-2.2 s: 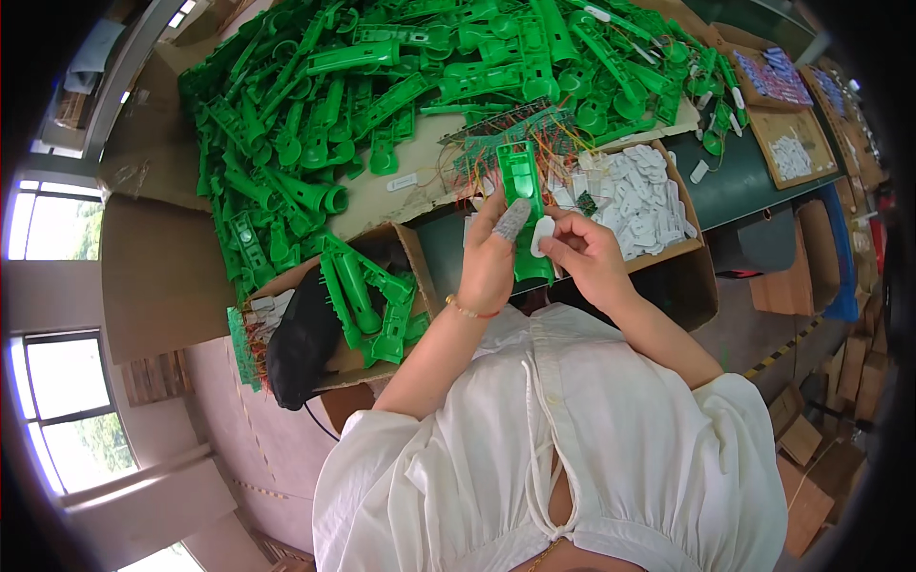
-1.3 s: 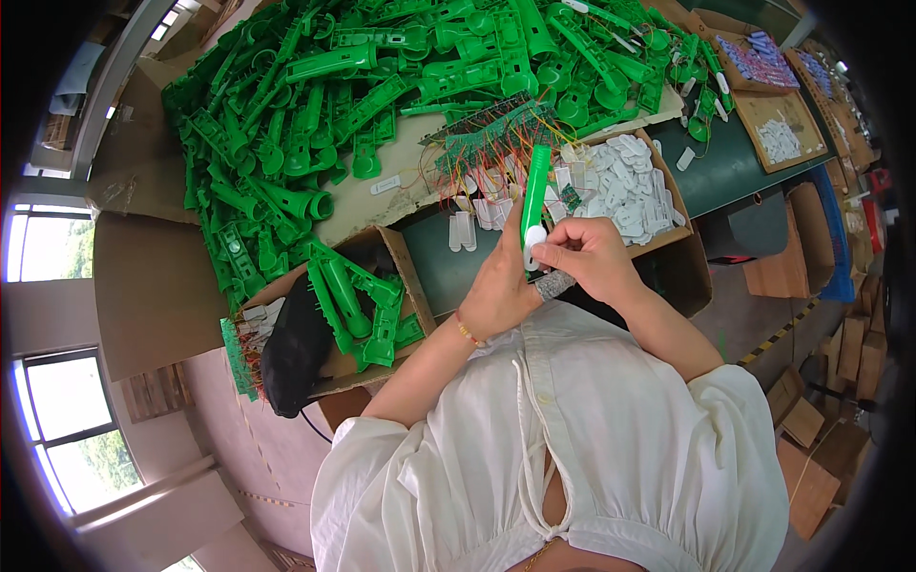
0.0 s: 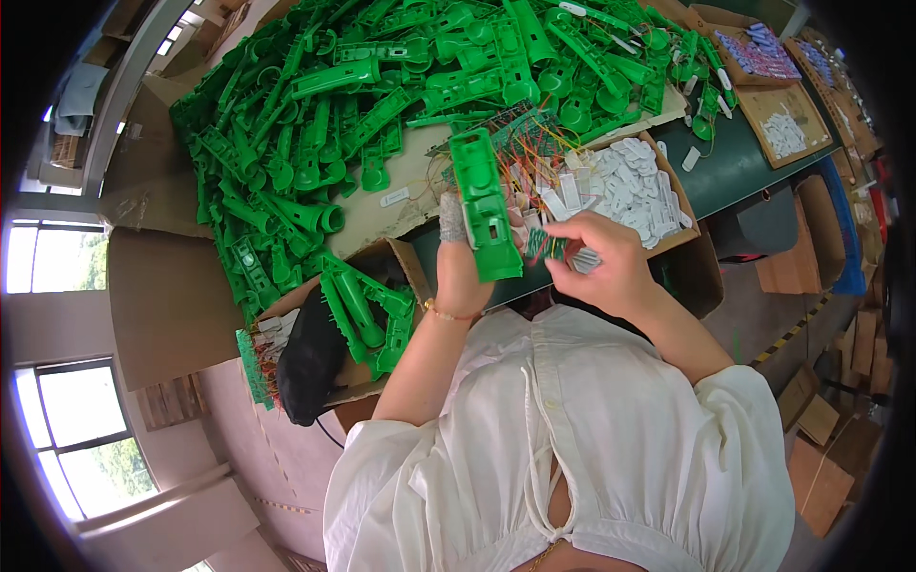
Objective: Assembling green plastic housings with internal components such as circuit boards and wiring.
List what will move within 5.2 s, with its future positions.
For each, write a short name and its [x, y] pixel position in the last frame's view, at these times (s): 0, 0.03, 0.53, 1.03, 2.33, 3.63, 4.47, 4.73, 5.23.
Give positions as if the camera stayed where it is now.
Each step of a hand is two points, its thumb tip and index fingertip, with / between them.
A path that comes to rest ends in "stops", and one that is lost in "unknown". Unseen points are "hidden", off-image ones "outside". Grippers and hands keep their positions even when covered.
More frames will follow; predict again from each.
green plastic housing: [485, 203] [486, 207] [504, 195] [512, 207] [547, 201] [703, 234] hidden hidden hidden
small wired circuit board: [545, 247] [538, 259] [513, 248] [516, 253] [546, 255] hidden hidden hidden hidden
green plastic housing: hidden hidden hidden hidden hidden hidden [374, 161] [323, 266] [335, 231]
left hand: [474, 203]/[503, 197] [464, 200]/[504, 198] [473, 211]/[504, 179] [490, 221]/[521, 193] [532, 264]/[551, 204] [410, 171]/[408, 158] [358, 203]/[349, 177] [322, 295]/[310, 268] [370, 288]/[335, 240]
right hand: [556, 255]/[550, 228] [552, 270]/[544, 240] [540, 260]/[522, 236] [541, 262]/[526, 237] [558, 251]/[551, 214] [702, 257]/[688, 228] [667, 199]/[663, 183] [550, 99]/[563, 87] [548, 53]/[561, 65]

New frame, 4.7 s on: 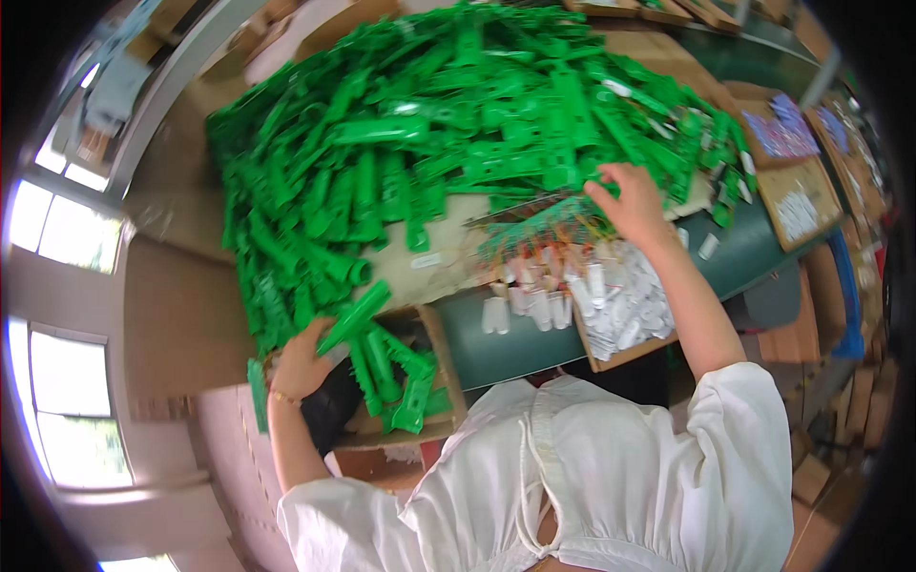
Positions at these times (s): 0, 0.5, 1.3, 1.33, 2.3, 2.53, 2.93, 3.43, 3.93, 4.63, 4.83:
green plastic housing: [353, 317] [374, 291] [376, 322] [375, 324] [408, 308] [411, 306] [414, 309] [419, 310] [445, 317] [515, 298] [513, 290]
green plastic housing: hidden [584, 114] [573, 204] [573, 206] [552, 254] [534, 262] [504, 256] [490, 251] [459, 261] stops
left hand: [350, 346]/[340, 317] [404, 353]/[372, 298] [377, 375]/[384, 317] [375, 378]/[382, 319] [410, 352]/[408, 302] [428, 353]/[407, 302] [440, 357]/[413, 306] [457, 354]/[426, 308] [478, 348]/[464, 328] [533, 335]/[531, 313] [537, 335]/[529, 309]
right hand: [592, 185]/[604, 173] [594, 135]/[604, 148] [588, 244]/[590, 246] [587, 247]/[590, 250] [567, 291]/[572, 298] [552, 293]/[555, 299] [521, 284]/[526, 290] [509, 280]/[507, 269] [647, 278]/[644, 268] [636, 267]/[642, 261] [652, 275]/[656, 266]

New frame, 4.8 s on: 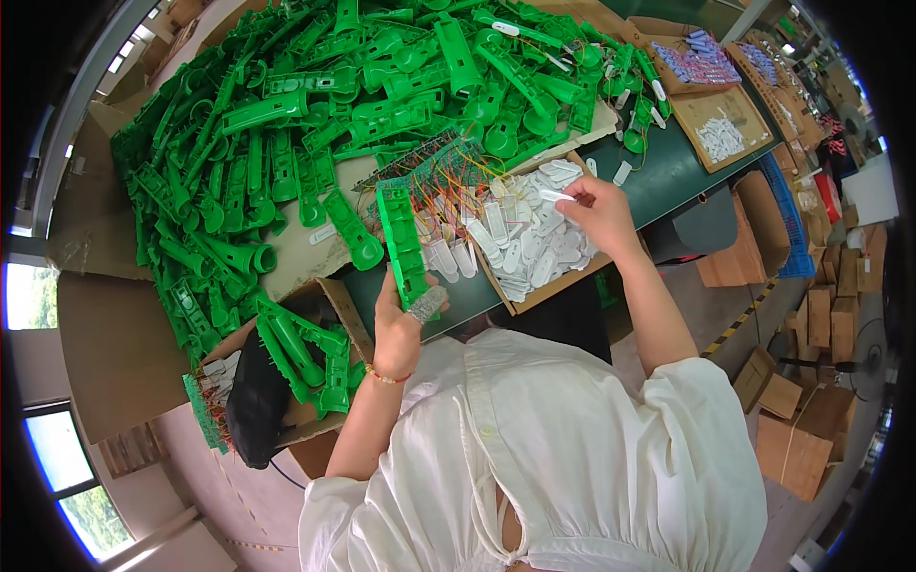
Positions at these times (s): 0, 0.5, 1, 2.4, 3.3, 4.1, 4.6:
green plastic housing: [404, 246] [439, 215] [451, 235] [430, 258] [306, 273] [379, 244] [390, 242]
white oval switch cover: [557, 196] [490, 256] [454, 289] [437, 307] [319, 314] [352, 295] [380, 280]
wired circuit board strip: hidden hidden hidden [404, 198] [388, 193] [448, 296] [452, 295]
left hand: [437, 288]/[426, 263] [481, 269]/[470, 228] [483, 305]/[467, 243] [453, 332]/[412, 260] [352, 296]/[332, 278] [340, 238]/[393, 233] [350, 264]/[402, 235]
right hand: [559, 207]/[562, 197] [491, 272]/[490, 238] [456, 281]/[463, 279] [439, 298]/[449, 296] [427, 193]/[423, 185] [480, 291]/[463, 264] [466, 299]/[442, 276]

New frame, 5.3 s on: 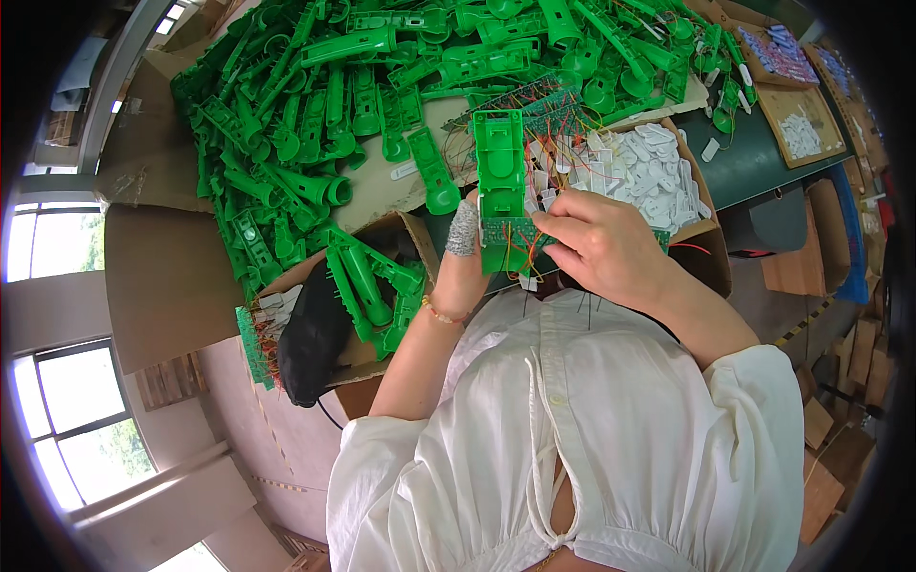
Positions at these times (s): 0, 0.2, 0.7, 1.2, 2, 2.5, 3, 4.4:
green plastic housing: [501, 189] [508, 195] [508, 197] [501, 194] [515, 167] [530, 174] [566, 202] [610, 202]
white oval switch cover: hidden hidden hidden hidden [499, 214] [514, 223] [533, 244] [579, 234]
wired circuit board strip: [558, 235] [565, 236] [566, 243] [575, 232] [626, 172] stops
left hand: [467, 200]/[510, 188] [474, 201]/[513, 189] [490, 204]/[519, 191] [500, 219]/[506, 200] [529, 221]/[533, 180] [538, 242]/[533, 183] [549, 267]/[532, 206] [518, 223]/[513, 188]
right hand: [558, 246]/[542, 219] [565, 246]/[549, 220] [563, 251]/[550, 223] [548, 232]/[540, 214] [546, 231]/[526, 201] [554, 234]/[541, 196] [555, 251]/[547, 206] [610, 249]/[596, 221]

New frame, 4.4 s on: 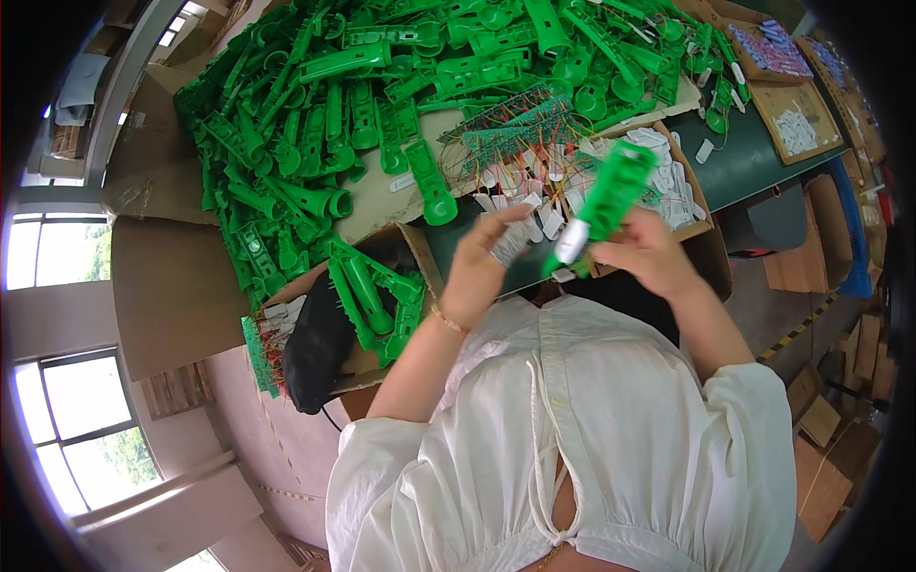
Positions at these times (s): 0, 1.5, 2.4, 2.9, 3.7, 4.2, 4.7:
green plastic housing: [429, 183] [450, 207] [543, 200] [530, 201] [548, 207] [482, 192] [542, 174]
wired circuit board strip: [617, 177] [617, 177] [617, 177] [617, 177] [617, 177] [613, 170] [598, 209]
white oval switch cover: hidden hidden [564, 235] [566, 241] [558, 252] [484, 219] [519, 226]
left hand: [511, 231]/[506, 197] [437, 234]/[482, 204] [534, 233]/[527, 195] [567, 270]/[525, 193] [545, 278]/[548, 207] [508, 219]/[508, 211] [564, 216]/[548, 180]
right hand: [601, 253]/[588, 227] [658, 181]/[664, 167] [576, 234]/[573, 225] [572, 238]/[575, 236] [562, 250]/[571, 254] [608, 166]/[618, 150] [601, 209]/[611, 199]

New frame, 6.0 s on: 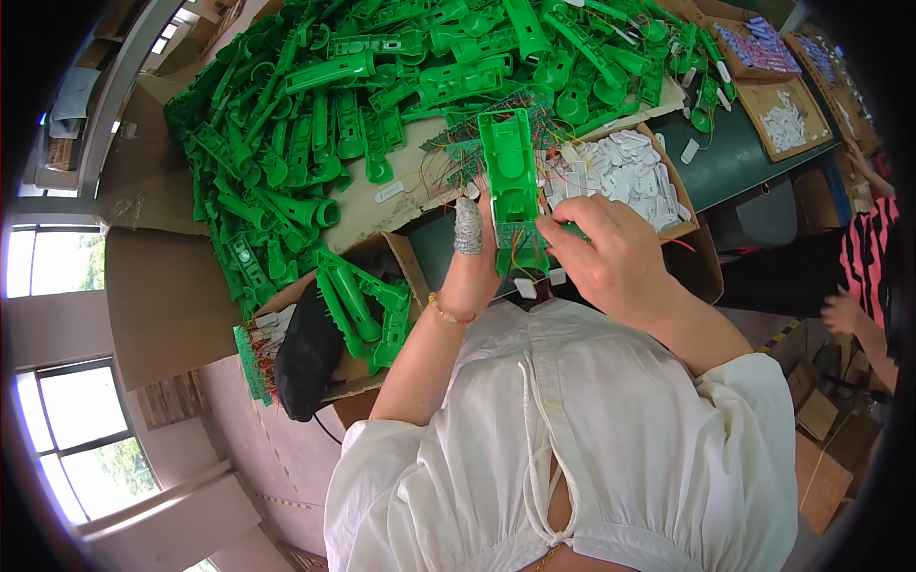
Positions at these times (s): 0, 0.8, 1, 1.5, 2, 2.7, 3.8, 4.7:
green plastic housing: [512, 190] [511, 196] [486, 190] [458, 209] [476, 202] [501, 206] [498, 202] [499, 192]
wired circuit board strip: [551, 236] [562, 239] [557, 237] [569, 248] [550, 252] [547, 257] hidden [627, 181]
white oval switch cover: [494, 222] [493, 232] [480, 235] [457, 269] [470, 258] [487, 245] [482, 229] [483, 221]
left hand: [468, 200]/[516, 170] [515, 248]/[520, 192] [514, 243]/[501, 198] [527, 248]/[488, 211] [453, 216]/[491, 204] [457, 224]/[505, 193] [504, 231]/[507, 213] [508, 228]/[512, 201]
right hand: [568, 245]/[553, 222] [572, 249]/[557, 230] [581, 249]/[568, 230] [580, 250]/[575, 233] [566, 265]/[560, 236] [563, 268]/[553, 246] [547, 241]/[535, 226] [554, 231]/[548, 190]

